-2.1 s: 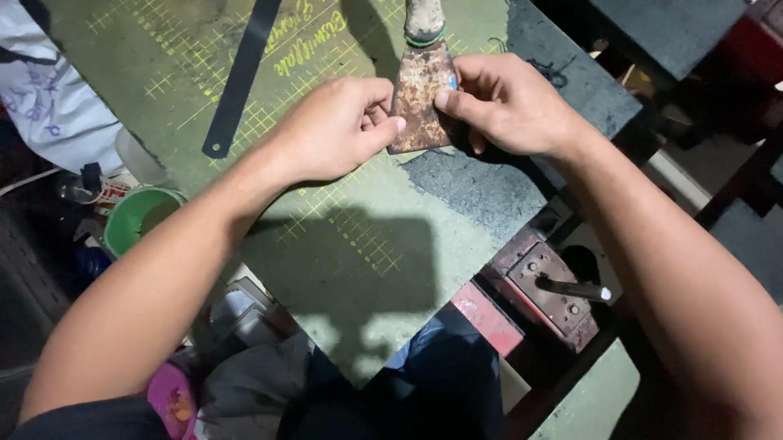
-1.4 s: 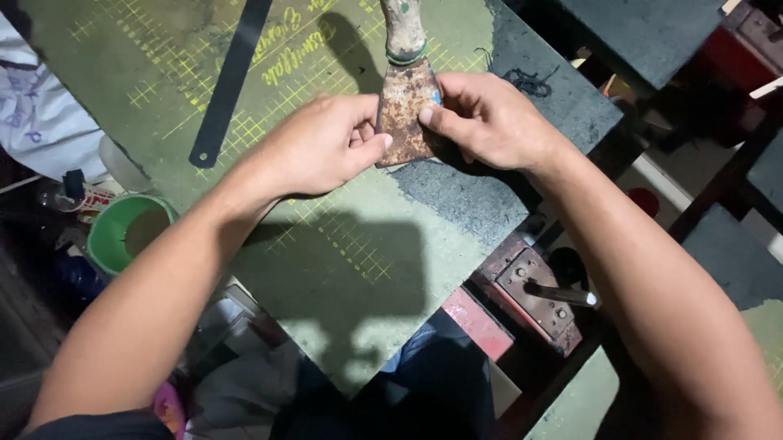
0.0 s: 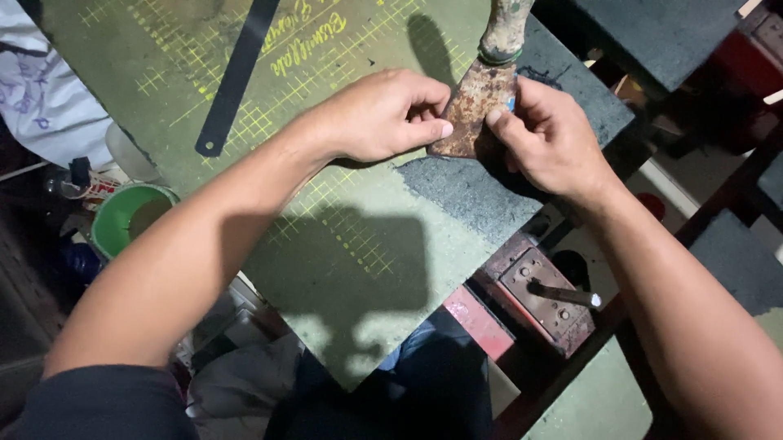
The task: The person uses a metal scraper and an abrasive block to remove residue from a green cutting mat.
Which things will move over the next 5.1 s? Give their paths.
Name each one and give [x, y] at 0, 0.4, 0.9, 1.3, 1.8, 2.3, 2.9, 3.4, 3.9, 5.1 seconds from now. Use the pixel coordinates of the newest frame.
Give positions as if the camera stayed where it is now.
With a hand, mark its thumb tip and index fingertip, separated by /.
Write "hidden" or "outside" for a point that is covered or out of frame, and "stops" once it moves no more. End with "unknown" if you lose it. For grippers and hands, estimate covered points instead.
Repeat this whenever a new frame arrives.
rusty metal scraper with green-flecked handle: [491, 78] [487, 74] [489, 70] [508, 40] [450, 18] [518, 30] [470, 59] [467, 66] [474, 53] [478, 51]
left hand: [447, 130]/[421, 133] [445, 130]/[422, 135] [447, 129]/[429, 136] [437, 97]/[456, 91] [467, 72]/outside [490, 53]/[515, 46] [436, 119]/[419, 117] [434, 122]/[408, 122] [444, 110]/[418, 112] [443, 117]/[441, 109]
right hand: [489, 111]/[500, 126] [485, 110]/[497, 126] [489, 105]/[482, 107] [500, 89]/[502, 106] [442, 147]/[462, 13] [504, 87]/[507, 74] [476, 80]/[491, 100] [467, 126]/[470, 130] [476, 100]/[477, 104] [484, 102]/[484, 107]

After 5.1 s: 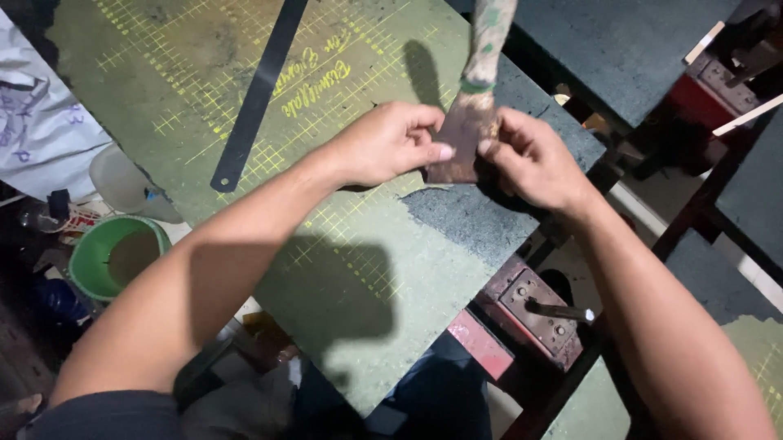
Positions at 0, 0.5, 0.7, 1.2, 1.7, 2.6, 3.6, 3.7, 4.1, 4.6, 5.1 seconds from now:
rusty metal scraper with green-flecked handle: [475, 100] [469, 109] [471, 111] [467, 122] [464, 122] [466, 130] [441, 90] [433, 99] [421, 113] [420, 118] [424, 109]
left hand: [445, 156]/[442, 149] [434, 156]/[429, 155] [430, 159]/[432, 152] [424, 167]/[412, 171] [430, 169]/[424, 180] [429, 172]/[413, 177] [419, 146]/[384, 156] [413, 153]/[377, 162] [393, 180]/[383, 182] [394, 179]/[389, 188] [395, 172]/[382, 180]
right hand: [481, 143]/[481, 147] [468, 155]/[464, 153] [463, 155]/[468, 156] [468, 163]/[477, 168] [464, 165]/[465, 166] [467, 164]/[474, 170] [447, 143]/[463, 156] [439, 149]/[465, 164] [438, 160]/[450, 168] [431, 161]/[445, 169] [443, 153]/[453, 164]

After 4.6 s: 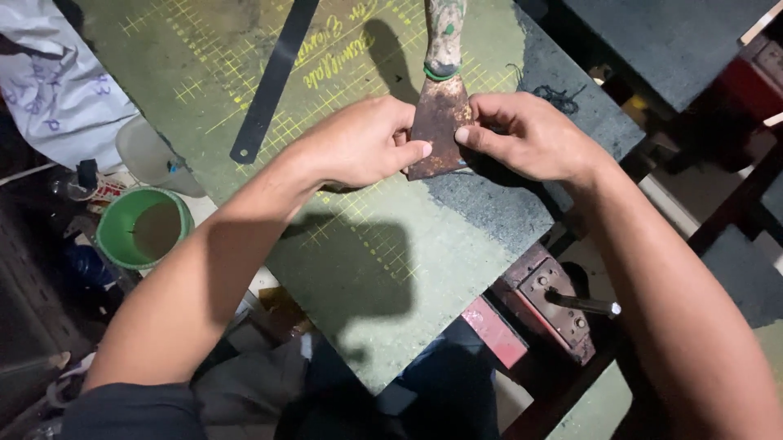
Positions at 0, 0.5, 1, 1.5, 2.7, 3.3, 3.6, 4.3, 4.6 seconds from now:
rusty metal scraper with green-flecked handle: [443, 89] [448, 79] [442, 91] [439, 76] [433, 81] [424, 102] [474, 78] [522, 107] [514, 112]
left hand: [413, 154]/[407, 163] [415, 146]/[401, 154] [420, 153]/[407, 161] [429, 142]/[404, 164] [422, 144]/[398, 168] [429, 155]/[395, 177] [455, 139]/[425, 155] [478, 151]/[446, 151] [474, 154]/[437, 152]
right hand: [452, 136]/[467, 145] [466, 128]/[476, 140] [459, 135]/[469, 140] [457, 124]/[479, 140] [451, 122]/[470, 140] [447, 134]/[453, 145] [486, 129]/[501, 141] [514, 153]/[501, 142] [508, 155]/[497, 147]

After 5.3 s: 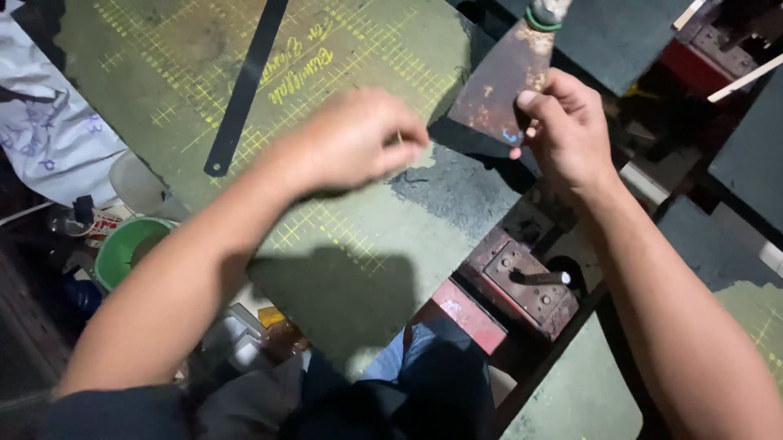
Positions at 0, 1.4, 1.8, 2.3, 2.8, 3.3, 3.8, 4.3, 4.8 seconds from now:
rusty metal scraper with green-flecked handle: [531, 43] [552, 38] [597, 29] [446, 87] [388, 92] [381, 101] [386, 108] [378, 108] [377, 112]
left hand: [418, 151]/[423, 149] [393, 188]/[394, 203] [464, 136]/[463, 127] [420, 137]/[419, 130] [382, 139]/[380, 142] [378, 151]/[380, 147] [385, 158]/[382, 154] [375, 156]/[364, 161] [379, 164]/[372, 162]
right hand: [521, 98]/[523, 113] [548, 82]/[546, 104] [574, 75]/[568, 98] [452, 129]/[438, 118] [408, 130]/[417, 140] [404, 133]/[418, 144] [405, 139]/[418, 151] [398, 139]/[412, 148] [402, 148]/[416, 153]

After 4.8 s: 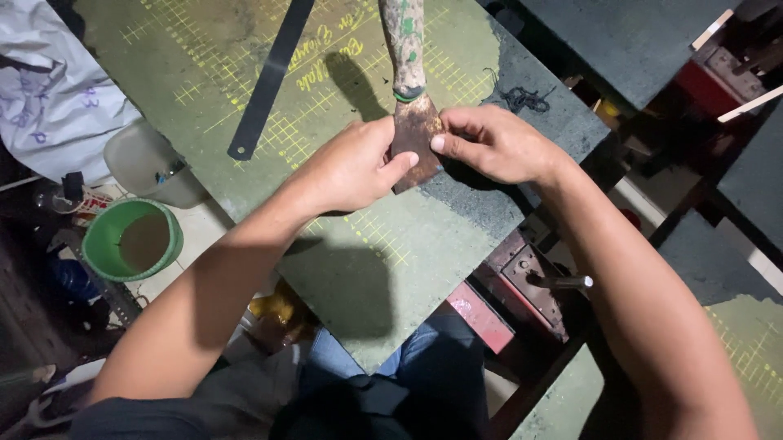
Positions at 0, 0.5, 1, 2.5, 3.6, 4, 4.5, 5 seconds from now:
rusty metal scraper with green-flecked handle: [412, 108] [466, 64] [552, 85] [511, 87] [511, 103] [513, 103] [508, 101] [505, 100]
left hand: [413, 159]/[403, 157] [449, 129]/[453, 120] [491, 121]/[490, 120] [453, 132]/[454, 128] [462, 142]/[461, 140] stops
right hand: [432, 145]/[444, 151] [479, 112]/[477, 126] [521, 129]/[531, 140] [487, 133]/[499, 144] [489, 131]/[500, 143] [484, 135]/[498, 145] [482, 134]/[494, 142] [479, 134]/[491, 141]

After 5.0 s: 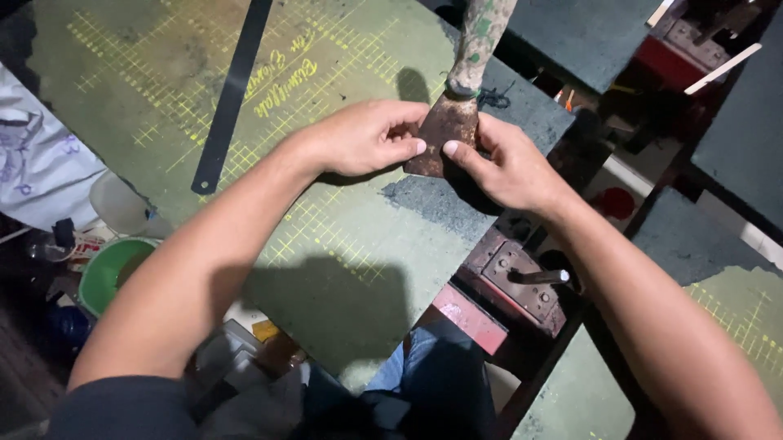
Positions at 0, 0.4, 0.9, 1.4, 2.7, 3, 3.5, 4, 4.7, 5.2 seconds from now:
rusty metal scraper with green-flecked handle: [458, 103] [453, 104] [447, 109] [440, 85] [424, 100] [435, 95] [426, 105] [437, 85] [420, 98] [419, 107]
left hand: [424, 147]/[424, 145] [421, 150]/[423, 148] [415, 152]/[417, 153] [404, 142]/[401, 134] [399, 149]/[384, 150] [405, 145]/[386, 142] [396, 155]/[379, 149] [399, 135]/[397, 139] [388, 155]/[383, 154] [387, 161]/[377, 159]
right hand: [437, 140]/[450, 145] [438, 144]/[447, 144] [439, 145]/[454, 155] [431, 133]/[444, 144] [420, 147]/[410, 146] [429, 145]/[427, 147] [422, 152]/[431, 154] [424, 137]/[440, 150] [420, 149]/[431, 151] [412, 150]/[425, 153]

